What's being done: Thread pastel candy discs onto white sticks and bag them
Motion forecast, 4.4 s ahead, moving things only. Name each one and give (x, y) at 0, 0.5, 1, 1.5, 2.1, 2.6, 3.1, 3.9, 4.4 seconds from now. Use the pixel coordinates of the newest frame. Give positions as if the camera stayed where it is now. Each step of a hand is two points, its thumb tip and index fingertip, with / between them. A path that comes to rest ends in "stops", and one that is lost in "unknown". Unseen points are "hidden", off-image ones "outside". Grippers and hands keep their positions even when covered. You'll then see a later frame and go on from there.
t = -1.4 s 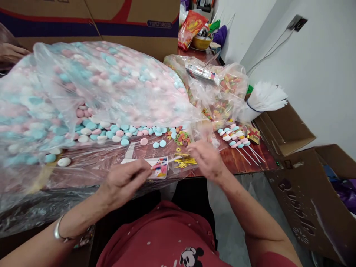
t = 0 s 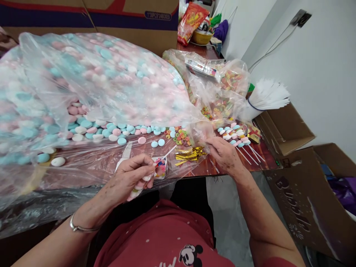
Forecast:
bagged pastel candy skewer: (143, 181) (143, 183) (166, 179) (156, 180) (149, 180) (148, 190) (150, 192) (151, 200) (165, 160)
gold twist tie: hidden hidden (181, 153) (164, 161) hidden hidden hidden hidden hidden
left hand: (158, 166)/(150, 171) (155, 167)/(150, 174) (174, 164)/(172, 168) (166, 160)/(161, 160) (169, 166)/(168, 166) (167, 192)/(168, 192) (168, 190)/(170, 188) (169, 199)/(171, 198) (162, 157)/(170, 158)
right hand: (210, 146)/(202, 144) (208, 145)/(205, 148) (191, 154)/(190, 159) (175, 164)/(176, 169) (168, 168)/(164, 169) (169, 180)/(171, 184) (170, 178)/(169, 180) (167, 190)/(171, 191) (174, 154)/(171, 159)

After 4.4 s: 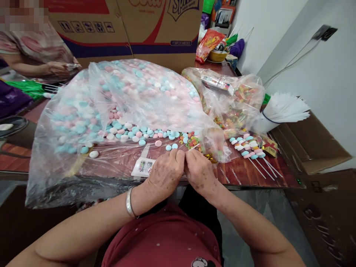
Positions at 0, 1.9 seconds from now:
left hand: (175, 159)/(181, 161) (77, 179)/(73, 177)
right hand: (186, 158)/(182, 163) (170, 161)/(172, 165)

